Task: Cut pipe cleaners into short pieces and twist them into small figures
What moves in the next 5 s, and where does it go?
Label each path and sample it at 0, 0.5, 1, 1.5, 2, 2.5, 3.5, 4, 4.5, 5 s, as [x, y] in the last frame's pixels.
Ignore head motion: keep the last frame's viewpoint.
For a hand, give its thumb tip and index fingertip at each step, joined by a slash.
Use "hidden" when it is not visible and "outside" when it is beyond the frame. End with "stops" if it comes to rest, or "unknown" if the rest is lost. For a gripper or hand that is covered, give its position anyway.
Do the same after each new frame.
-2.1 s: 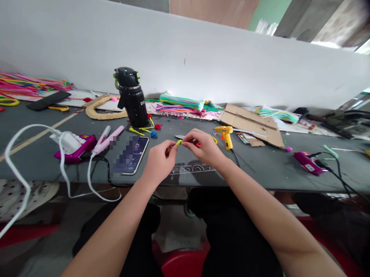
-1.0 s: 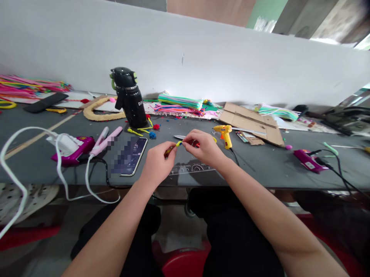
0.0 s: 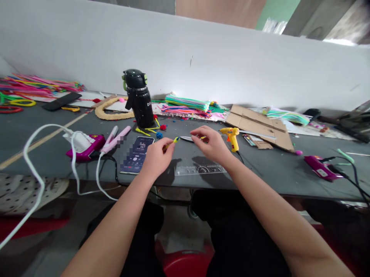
yellow pipe cleaner with blue tip: [173, 143] [145, 127] [148, 126] [150, 129] [179, 142] [189, 143] [188, 147] [188, 148] stops
left hand: [175, 145]/[175, 146] [150, 129]/[150, 131] [151, 128]/[151, 131] [154, 130]/[154, 133] [182, 144]/[180, 146] [193, 146]/[191, 151] [189, 146]/[188, 154] [190, 147]/[188, 155] [191, 149]/[190, 156] [193, 150]/[190, 156]
right hand: [193, 137]/[190, 136] [168, 127]/[160, 120] [164, 128]/[163, 128] [171, 128]/[170, 127] [191, 149]/[193, 151] [194, 149]/[191, 150] [196, 145]/[196, 147] stops

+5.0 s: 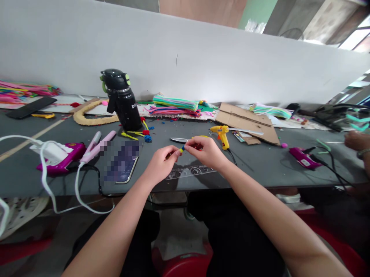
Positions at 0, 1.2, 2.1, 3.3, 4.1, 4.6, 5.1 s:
yellow pipe cleaner with blue tip: [180, 152] [180, 155] [182, 159] [181, 161] [180, 158] [181, 156] [176, 155]
short blue pipe cleaner piece: [183, 148] [185, 152] [185, 157] hidden hidden hidden [180, 151]
left hand: [182, 151]/[180, 159] [180, 156]/[178, 163] [180, 161]/[178, 166] [181, 161]/[177, 168] [183, 160]/[181, 166] [183, 158]/[181, 166] [177, 155]/[172, 167]
right hand: [185, 147]/[186, 150] [189, 159]/[183, 150] [186, 163]/[183, 157] [186, 166]/[183, 163] [184, 155]/[184, 159] [184, 153]/[185, 158] [192, 139]/[187, 148]

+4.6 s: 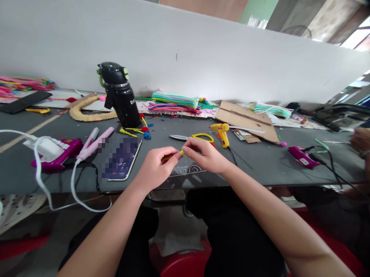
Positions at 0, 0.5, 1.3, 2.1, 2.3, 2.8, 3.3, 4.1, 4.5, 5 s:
yellow pipe cleaner with blue tip: [181, 153] [175, 152] [177, 148] [172, 146] [162, 143] [169, 144] [149, 150] [134, 153] stops
short blue pipe cleaner piece: hidden [180, 149] [180, 145] [174, 142] [165, 140] [172, 141] [151, 146] stops
left hand: [183, 155]/[181, 163] [177, 152]/[172, 164] [177, 148]/[176, 158] [173, 146]/[173, 153] [162, 145]/[160, 151] [169, 147]/[168, 152] [151, 151]/[149, 154] [179, 165]/[178, 170] [170, 161]/[177, 152] [154, 149]/[157, 135]
right hand: [183, 150]/[185, 155] [192, 136]/[187, 145] [182, 147]/[181, 150] [187, 138]/[196, 153] [186, 143]/[195, 155] [173, 149]/[171, 140] [161, 127]/[159, 126] [154, 123]/[153, 122] [160, 106]/[159, 112] [173, 142]/[174, 145]

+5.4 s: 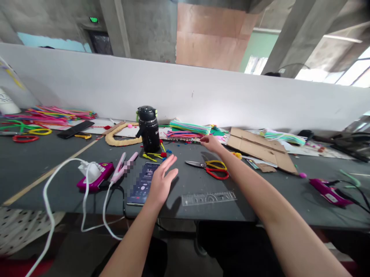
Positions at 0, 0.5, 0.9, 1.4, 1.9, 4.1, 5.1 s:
blue pipe cleaner: hidden hidden hidden hidden [178, 140] [176, 140] [153, 115]
left hand: [178, 169]/[176, 157] [191, 174]/[184, 160] [186, 167]/[181, 157] [168, 145]/[170, 140] [172, 142]/[173, 143] [177, 144]/[174, 141] [138, 113]/[139, 112]
right hand: [202, 143]/[199, 142] [182, 139]/[180, 131] [188, 137]/[184, 136] [190, 141]/[185, 140] [183, 140]/[179, 139] [183, 147]/[177, 143] [176, 144]/[175, 140]

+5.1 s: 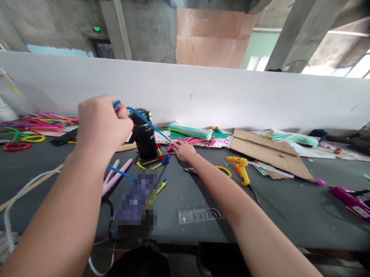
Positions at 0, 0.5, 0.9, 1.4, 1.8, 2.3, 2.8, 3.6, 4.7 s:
red and yellow scissors: [213, 171] [213, 171] [213, 171] [213, 171] [213, 171] [213, 171] [213, 171] [209, 175] [216, 194]
blue pipe cleaner: [142, 118] [156, 96] [166, 132] [194, 235] [193, 169] [183, 163] [216, 185] stops
blue pipe cleaner: [114, 169] [109, 163] [145, 167] [185, 171] [212, 139] [202, 155] [200, 159] [154, 239] [181, 167]
left hand: [123, 115]/[125, 114] [114, 99]/[114, 97] unknown
right hand: [173, 148]/[173, 143] [177, 143]/[174, 141] [211, 119]/[195, 118] [188, 192]/[188, 190] [204, 157]/[200, 152] [195, 155]/[194, 150] [194, 160]/[191, 167] [222, 185]/[217, 174] [209, 199]/[225, 202]

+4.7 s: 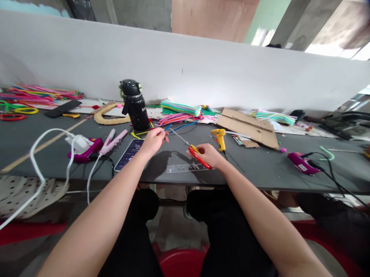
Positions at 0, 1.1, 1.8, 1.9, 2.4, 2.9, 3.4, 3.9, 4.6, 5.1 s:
red and yellow scissors: [192, 149] [186, 152] [187, 152] [186, 152] [185, 153] [189, 159] [193, 159] [192, 160] [196, 159] [196, 159]
blue pipe cleaner: [167, 133] hidden hidden hidden [170, 137] [176, 143] hidden hidden [176, 145] [176, 145]
left hand: [166, 133]/[168, 136] [170, 134]/[170, 139] [170, 136]/[172, 139] [170, 136]/[172, 139] [170, 137]/[171, 140] [174, 145]/[174, 152] stops
right hand: [188, 155]/[201, 158] [180, 157]/[194, 163] [180, 156]/[193, 163] [180, 156]/[193, 163] [179, 157]/[193, 165] [181, 162]/[195, 171] [184, 159]/[194, 167] [184, 158]/[193, 168] stops

